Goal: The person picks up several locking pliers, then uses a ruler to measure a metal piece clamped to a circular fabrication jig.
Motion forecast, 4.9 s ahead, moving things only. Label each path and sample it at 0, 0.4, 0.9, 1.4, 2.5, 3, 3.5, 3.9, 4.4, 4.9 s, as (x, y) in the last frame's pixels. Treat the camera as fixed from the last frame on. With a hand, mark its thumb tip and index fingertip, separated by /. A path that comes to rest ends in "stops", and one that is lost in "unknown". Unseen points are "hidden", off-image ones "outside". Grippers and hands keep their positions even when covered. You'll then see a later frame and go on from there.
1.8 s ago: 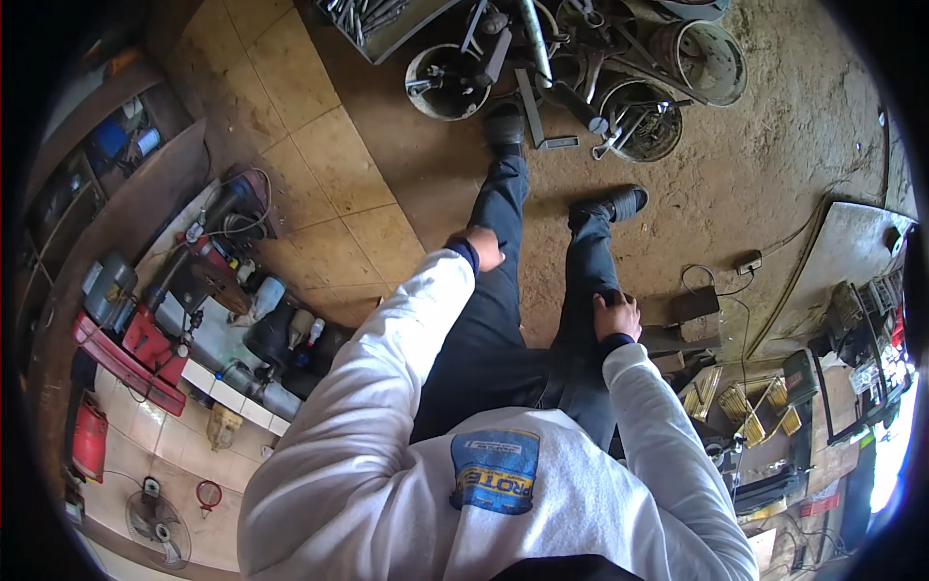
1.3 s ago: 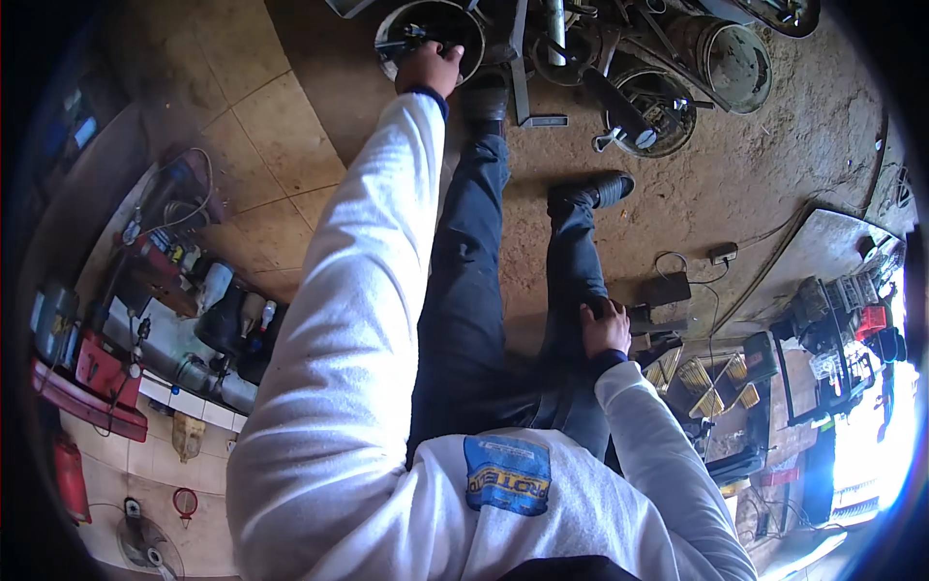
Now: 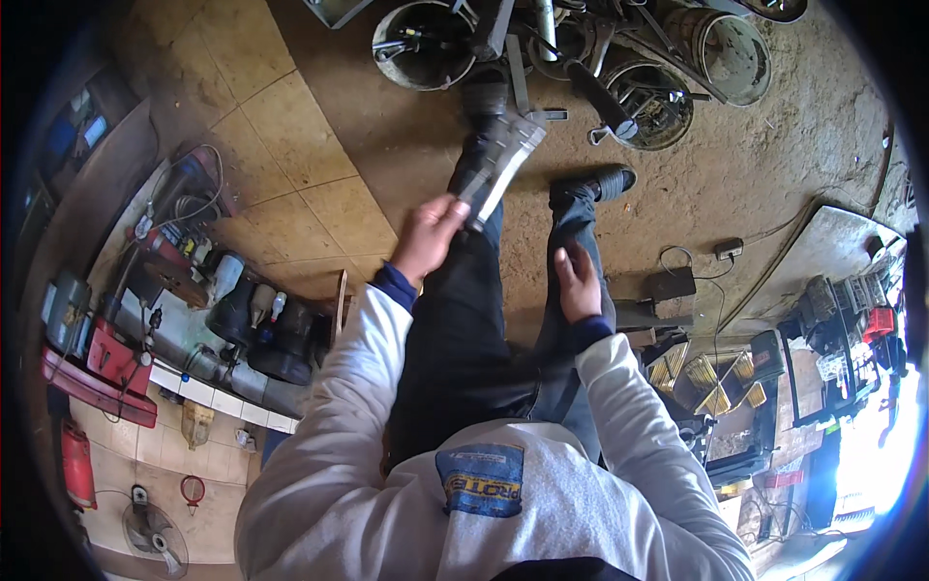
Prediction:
large silver locking pliers: (498, 170) (625, 256) (587, 287) (587, 286) (588, 287) (590, 286) (590, 286) (593, 284) (591, 281) (586, 279)
bunch of metal wrenches: (398, 46) (398, 46) (398, 46) (398, 46) (431, 88) (429, 90) (426, 92) (418, 86) stops
left hand: (464, 204)/(465, 215) (519, 186)/(501, 179) (432, 86)/(427, 91) (444, 87)/(436, 81) (443, 97)/(428, 102) (444, 41)/(442, 33) (423, 68)/(420, 61) (402, 97)/(402, 91) (402, 106)/(407, 88) (462, 208)/(444, 198)
right hand: (558, 254)/(569, 243) (601, 269)/(598, 274) (580, 317)/(607, 300) stops

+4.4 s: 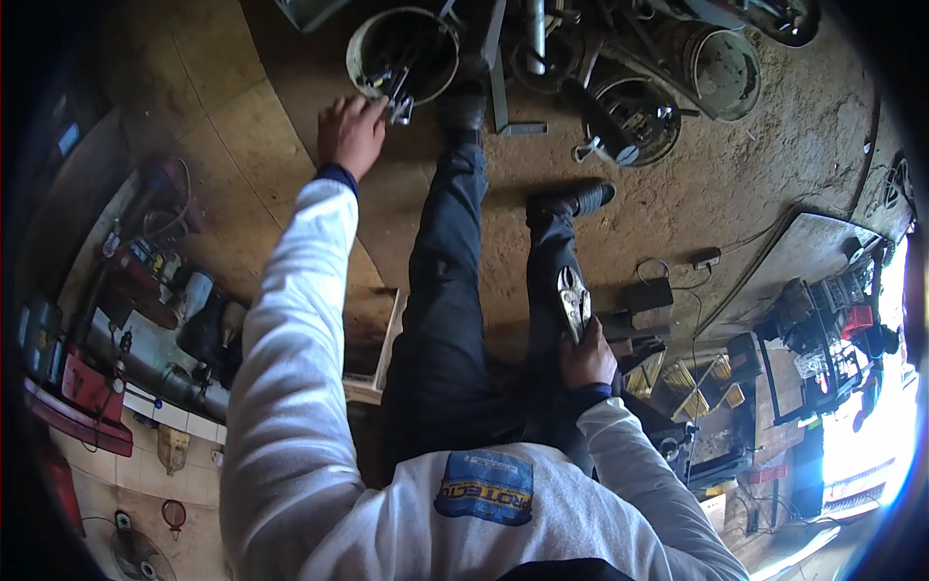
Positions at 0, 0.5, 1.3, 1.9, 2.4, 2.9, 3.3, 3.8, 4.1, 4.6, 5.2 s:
large silver locking pliers: (573, 304) (568, 302) (565, 308) (560, 309) (560, 308) (564, 303) (564, 301) (558, 302) stops
tool with thick black handle: (601, 123) (601, 123) (601, 123) (601, 123) (601, 123) (601, 123) (601, 123) (570, 94) (548, 74) (570, 79) (587, 165)
left hand: (379, 119)/(385, 100) (439, 228)/(420, 216) (441, 232)/(402, 231) (451, 232)/(436, 227) (469, 266)/(457, 235) (461, 274)/(454, 236) (479, 253)/(462, 224) (617, 148)/(621, 134) (501, 129)/(508, 116) (532, 122)/(508, 105) (514, 52)/(512, 24)
right hand: (569, 337)/(593, 318) (565, 336)/(588, 316) (556, 341)/(580, 324) (551, 340)/(574, 324) (550, 338)/(573, 322) (554, 334)/(579, 319) (554, 334)/(578, 317) (549, 334)/(572, 318) stops

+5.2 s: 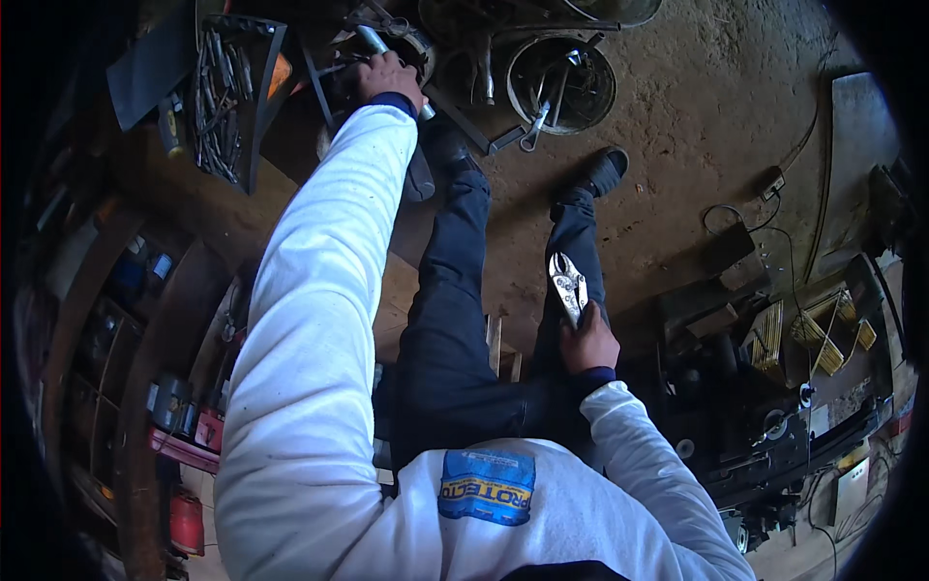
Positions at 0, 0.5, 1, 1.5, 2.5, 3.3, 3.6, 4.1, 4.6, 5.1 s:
long gray locking pliers with curved handle: hidden hidden hidden hidden (368, 103) (353, 104) (351, 102) (349, 103) (369, 112) (369, 112)
left hand: (419, 96)/(405, 75) (411, 99)/(395, 85) (404, 116)/(401, 92) (432, 76)/(420, 60) (389, 115)/(378, 113) (389, 91)/(392, 104) (357, 106)/(358, 121) (349, 136)/(338, 154) (343, 157)/(333, 168) (341, 160)/(330, 170)

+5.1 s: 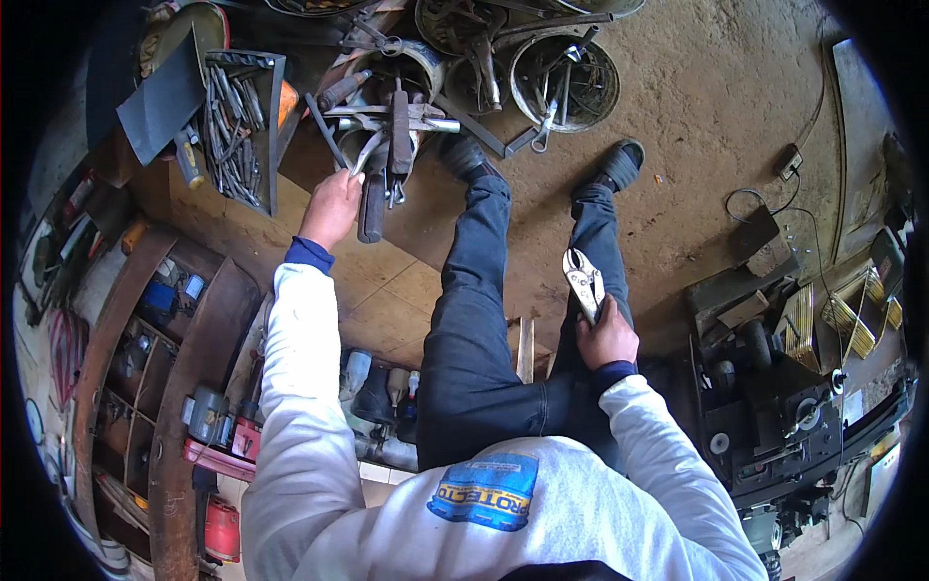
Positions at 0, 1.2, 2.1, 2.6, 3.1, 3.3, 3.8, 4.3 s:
long gray locking pliers with curved handle: (380, 128) (379, 127) (401, 153) (378, 159) (383, 112) (373, 99) (435, 102) (355, 93)
left hand: (359, 175)/(349, 185) (363, 152)/(357, 172) (356, 196)/(345, 214) (325, 234)/(315, 252) (343, 170)/(337, 186) (334, 156)/(340, 181) (383, 163)/(367, 183) (360, 149)/(346, 165)

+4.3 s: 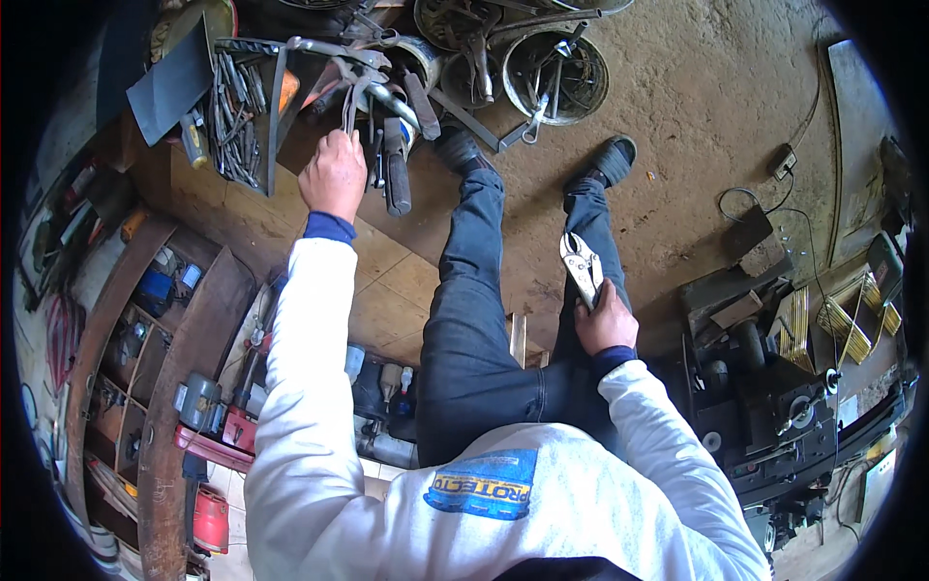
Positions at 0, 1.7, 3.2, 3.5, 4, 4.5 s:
large silver locking pliers: (582, 270) hidden hidden hidden (650, 340) (654, 360)
dark gray sandpaper sheet: (170, 87) (170, 87) (93, 116) (169, 97) (169, 97) hidden
left hand: (358, 133)/(344, 148) (423, 278)/(415, 283) (86, 161)/(94, 131) (274, 176)/(278, 177) (365, 206)/(370, 191) (696, 194)/(683, 161)
right hand: (583, 305)/(608, 280) (674, 339)/(676, 331) (659, 414)/(656, 410) (624, 410)/(625, 403) (626, 360)/(625, 354) (634, 370)/(629, 362)

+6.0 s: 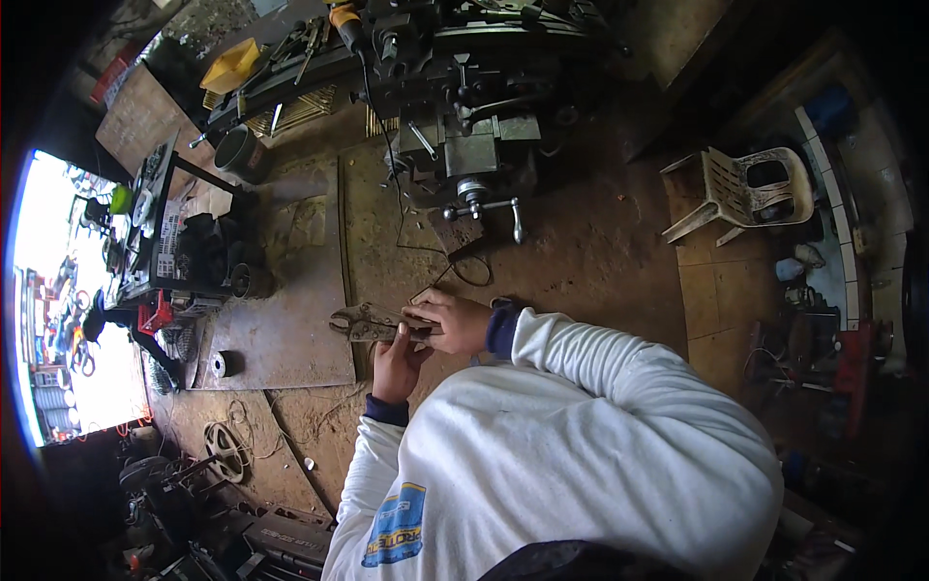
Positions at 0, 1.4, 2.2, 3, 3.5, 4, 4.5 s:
large silver locking pliers: (374, 325) (351, 335) (478, 269) (420, 231) (349, 56) (365, 68) (373, 85)
slim silver locking pliers: hidden hidden (270, 46) (275, 24) (297, 60) (306, 77) (315, 87)
dark rusty locking pliers: hidden hidden (294, 35) (294, 35) (294, 35) (300, 23) (316, 26)
left hand: (401, 324)/(414, 320) (357, 340)/(369, 332) (314, 107)/(313, 103) (290, 40)/(285, 42) (314, 96)/(312, 87) (306, 37)/(306, 37) (310, 43)/(310, 42)
right hand: (425, 342)/(407, 310) (380, 377)/(364, 344) (474, 297)/(485, 294) (399, 245)/(414, 249) (309, 88)/(337, 85) (328, 105)/(341, 96) (334, 120)/(342, 113)

